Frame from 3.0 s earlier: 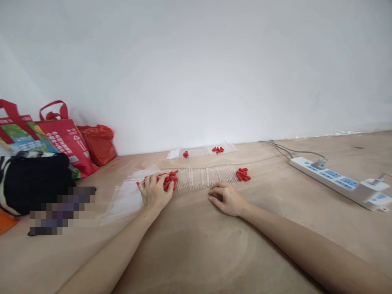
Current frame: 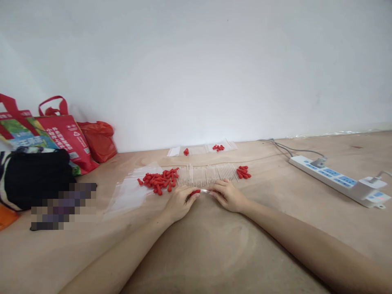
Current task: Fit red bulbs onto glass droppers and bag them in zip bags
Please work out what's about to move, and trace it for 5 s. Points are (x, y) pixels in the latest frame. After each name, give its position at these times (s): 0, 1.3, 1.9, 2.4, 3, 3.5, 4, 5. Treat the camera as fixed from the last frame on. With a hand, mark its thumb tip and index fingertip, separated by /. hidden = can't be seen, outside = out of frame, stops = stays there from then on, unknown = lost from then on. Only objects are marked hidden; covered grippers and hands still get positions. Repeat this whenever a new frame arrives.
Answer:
red rubber bulb: (196, 192) (198, 199) (198, 197) (197, 193) (196, 192) (232, 158) (232, 163) (232, 163)
glass dropper tube: (206, 191) (208, 197) (206, 196) (208, 192) (208, 190) (237, 166) (236, 173) (236, 173)
left hand: (198, 194)/(201, 193) (204, 200)/(204, 204) (203, 198)/(203, 201) (200, 196)/(201, 196) (200, 194)/(201, 195) (192, 189)/(193, 186) (191, 189)/(193, 188) (191, 175)/(189, 178)
right hand: (212, 194)/(207, 193) (213, 196)/(208, 198) (207, 196)/(205, 199) (213, 192)/(212, 194) (212, 191)/(212, 195) (238, 168)/(237, 172) (241, 166)/(242, 166) (242, 167)/(241, 169)

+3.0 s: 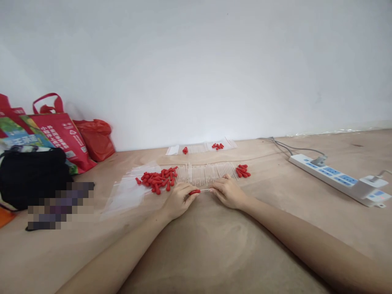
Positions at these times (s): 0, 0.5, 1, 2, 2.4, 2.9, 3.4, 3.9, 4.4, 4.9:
red rubber bulb: (195, 192) (231, 157) (230, 163) stops
glass dropper tube: (206, 190) (236, 165) (234, 172) stops
red rubber bulb: hidden hidden hidden (243, 166) (236, 166) (227, 173) (216, 181) (212, 187) (210, 190) (210, 193)
glass dropper tube: hidden hidden hidden (188, 170) (192, 170) (200, 176) (201, 185) (200, 189) (202, 191) (203, 193)
left hand: (198, 194)/(200, 194) (191, 189)/(192, 185) (190, 189)/(191, 187) (190, 174)/(188, 177) (188, 174)/(186, 178) (198, 178)/(195, 176) (195, 186)/(199, 185) (195, 190)/(201, 191) (200, 192)/(203, 192) (201, 195)/(203, 195)
right hand: (210, 191)/(211, 195) (237, 167)/(236, 171) (240, 165)/(241, 165) (241, 166)/(240, 168) (233, 165)/(232, 164) (223, 174)/(217, 170) (216, 183)/(211, 182) (211, 191)/(207, 190) (209, 193)/(203, 193) (210, 195)/(205, 195)

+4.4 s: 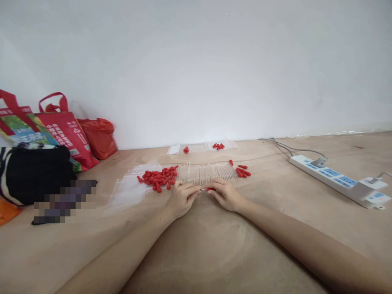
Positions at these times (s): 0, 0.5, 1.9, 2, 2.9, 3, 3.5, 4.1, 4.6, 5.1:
red rubber bulb: (210, 189) (210, 191) (214, 190) (214, 190) (214, 183) (214, 181) (238, 153) (230, 163) stops
glass dropper tube: (202, 189) (203, 191) (202, 191) (202, 191) (201, 187) (201, 185) (234, 165) (234, 172) stops
left hand: (200, 191)/(203, 190) (201, 193)/(203, 193) (199, 191)/(199, 195) (199, 192)/(200, 195) (199, 189)/(198, 196) (199, 188)/(197, 197) (201, 193)/(202, 196) (199, 193)/(200, 197) (190, 185)/(189, 185) (187, 178)/(186, 177)
right hand: (209, 192)/(203, 191) (209, 193)/(205, 194) (209, 193)/(208, 194) (208, 194)/(207, 194) (208, 189)/(207, 185) (208, 187)/(208, 182) (234, 156)/(236, 150) (232, 161)/(235, 160) (238, 169)/(242, 174) (240, 165)/(244, 171)

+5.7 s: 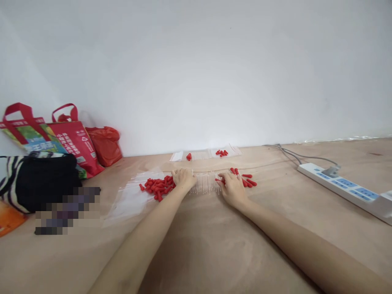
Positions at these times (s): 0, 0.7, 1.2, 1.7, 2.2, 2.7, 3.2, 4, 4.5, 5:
red rubber bulb: (219, 180) (221, 187) (214, 197) (212, 199) (212, 202) (211, 206) (214, 204) (217, 182) (238, 165) (238, 170)
glass dropper tube: hidden (198, 186) (203, 199) (204, 198) (205, 202) (205, 206) (202, 204) (206, 191) (240, 177) (243, 182)
left hand: (194, 175)/(190, 177) (193, 187)/(198, 188) (196, 201)/(202, 201) (197, 202)/(204, 202) (198, 205)/(206, 206) (200, 208)/(208, 209) (198, 204)/(199, 209) (202, 207)/(203, 197) (201, 205)/(202, 208) (199, 204)/(200, 207)
right hand: (219, 180)/(219, 178) (222, 189)/(217, 189) (214, 200)/(208, 196) (212, 203)/(206, 201) (211, 205)/(207, 207) (210, 211)/(207, 210) (209, 209)/(209, 209) (213, 185)/(214, 179) (236, 169)/(237, 166) (243, 180)/(248, 183)

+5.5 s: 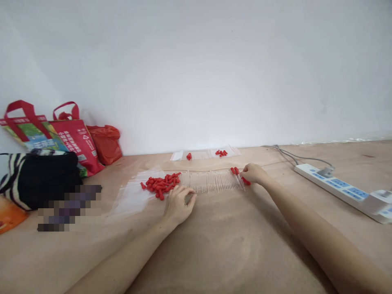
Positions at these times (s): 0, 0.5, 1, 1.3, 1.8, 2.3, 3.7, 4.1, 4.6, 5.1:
red rubber bulb: (244, 171) (220, 177) (217, 190) (217, 192) (217, 191) (217, 190) (214, 201) (213, 197) (214, 201) (216, 188)
glass dropper tube: hidden hidden hidden hidden (189, 192) (187, 200) (206, 201) (204, 198) (204, 201) (205, 194)
left hand: (194, 195)/(194, 196) (193, 177)/(191, 175) (193, 182)/(190, 179) (192, 191)/(188, 187) (194, 197)/(195, 190) (188, 206)/(183, 206) (201, 201)/(211, 200) (202, 199)/(206, 195) (199, 201)/(201, 204) (202, 201)/(204, 198)
right hand: (242, 176)/(244, 181) (219, 179)/(220, 180) (217, 193)/(217, 194) (217, 195)/(217, 196) (216, 194)/(217, 195) (216, 193)/(214, 191) (211, 203)/(209, 204) (210, 199)/(209, 200) (211, 205)/(210, 204) (210, 190)/(212, 184)

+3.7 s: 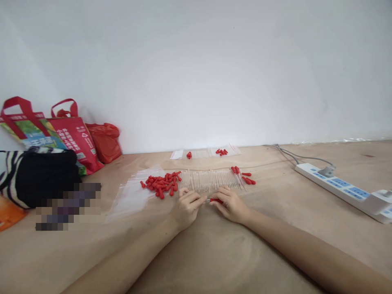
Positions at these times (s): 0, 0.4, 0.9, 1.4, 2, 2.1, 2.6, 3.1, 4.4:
red rubber bulb: (215, 200) (214, 196) (214, 200) (217, 186) (245, 161) (241, 162) (238, 171) stops
glass dropper tube: (207, 200) (205, 197) (205, 200) (206, 193) (247, 176) (243, 175) (245, 180) stops
red rubber bulb: hidden hidden hidden hidden hidden hidden (246, 174) (239, 161) (216, 198)
left hand: (201, 200)/(211, 199) (203, 198)/(207, 194) (200, 199)/(201, 203) (203, 199)/(205, 197) (200, 191)/(199, 186) (200, 191)/(199, 186) (200, 191)/(198, 186) (198, 191)/(195, 185) (201, 198)/(204, 197)
right hand: (212, 202)/(210, 203) (211, 198)/(210, 198) (212, 204)/(210, 203) (211, 189)/(213, 183) (241, 162)/(242, 161) (238, 164)/(239, 164) (246, 175)/(248, 175) (239, 163)/(240, 163) (214, 202)/(213, 202)

